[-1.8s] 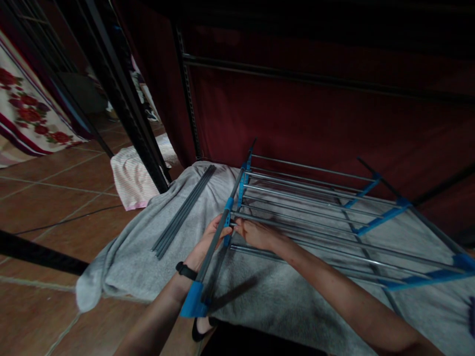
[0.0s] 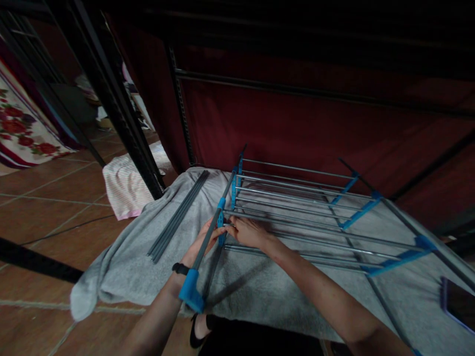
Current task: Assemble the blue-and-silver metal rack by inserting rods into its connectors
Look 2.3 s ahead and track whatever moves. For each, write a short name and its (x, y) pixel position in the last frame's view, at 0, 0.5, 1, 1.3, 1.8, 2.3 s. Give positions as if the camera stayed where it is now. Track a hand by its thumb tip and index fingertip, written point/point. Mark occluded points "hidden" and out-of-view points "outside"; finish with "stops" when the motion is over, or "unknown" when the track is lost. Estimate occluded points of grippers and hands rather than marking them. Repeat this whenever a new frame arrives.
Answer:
blue-and-silver metal rack: (297, 220) (293, 217) (295, 216) (289, 214) (285, 213) (292, 219)
left hand: (227, 230)/(224, 219) (229, 229)/(225, 221) (228, 227)/(224, 221) (227, 232)/(224, 225) (224, 248)/(221, 238) (226, 249)/(222, 244)
right hand: (226, 228)/(228, 227) (285, 236)/(287, 236) (287, 237)/(290, 238) (303, 250)/(299, 236) (369, 284)/(375, 276) (362, 278)/(367, 275)

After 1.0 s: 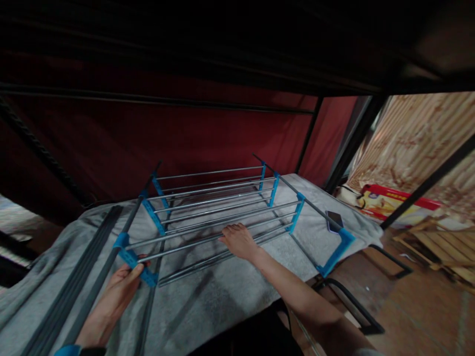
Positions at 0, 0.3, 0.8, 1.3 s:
left hand: (147, 264)/(145, 259) (150, 271)/(148, 264) (155, 290)/(152, 280) (158, 290)/(156, 286)
right hand: (219, 240)/(224, 239) (234, 244)/(228, 234) (292, 241)/(295, 233) (288, 239)/(291, 235)

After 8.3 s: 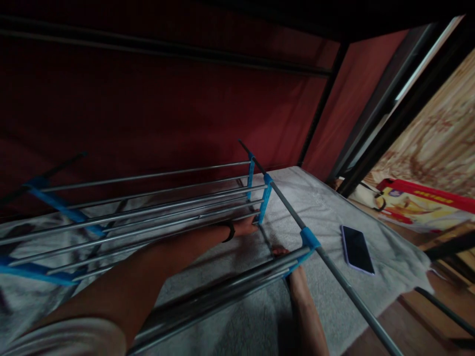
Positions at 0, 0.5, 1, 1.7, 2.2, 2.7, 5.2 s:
blue-and-silver metal rack: (186, 232) (181, 245) (194, 245) (183, 275) (181, 265) (179, 269) (161, 268)
right hand: (283, 254)/(275, 251) (282, 256)/(277, 255) (290, 268)/(287, 263) outside/(206, 347) outside/(167, 350) outside/(128, 353) outside/(138, 341)

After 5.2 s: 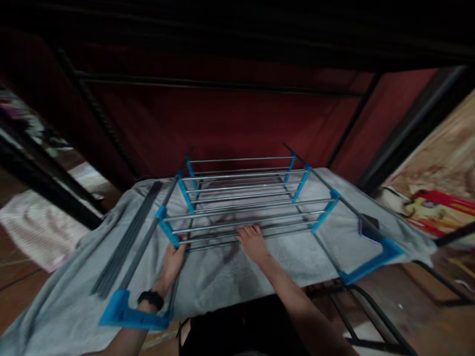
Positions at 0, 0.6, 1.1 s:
right hand: (237, 237)/(237, 233) (238, 237)/(239, 235) (251, 253)/(244, 245)

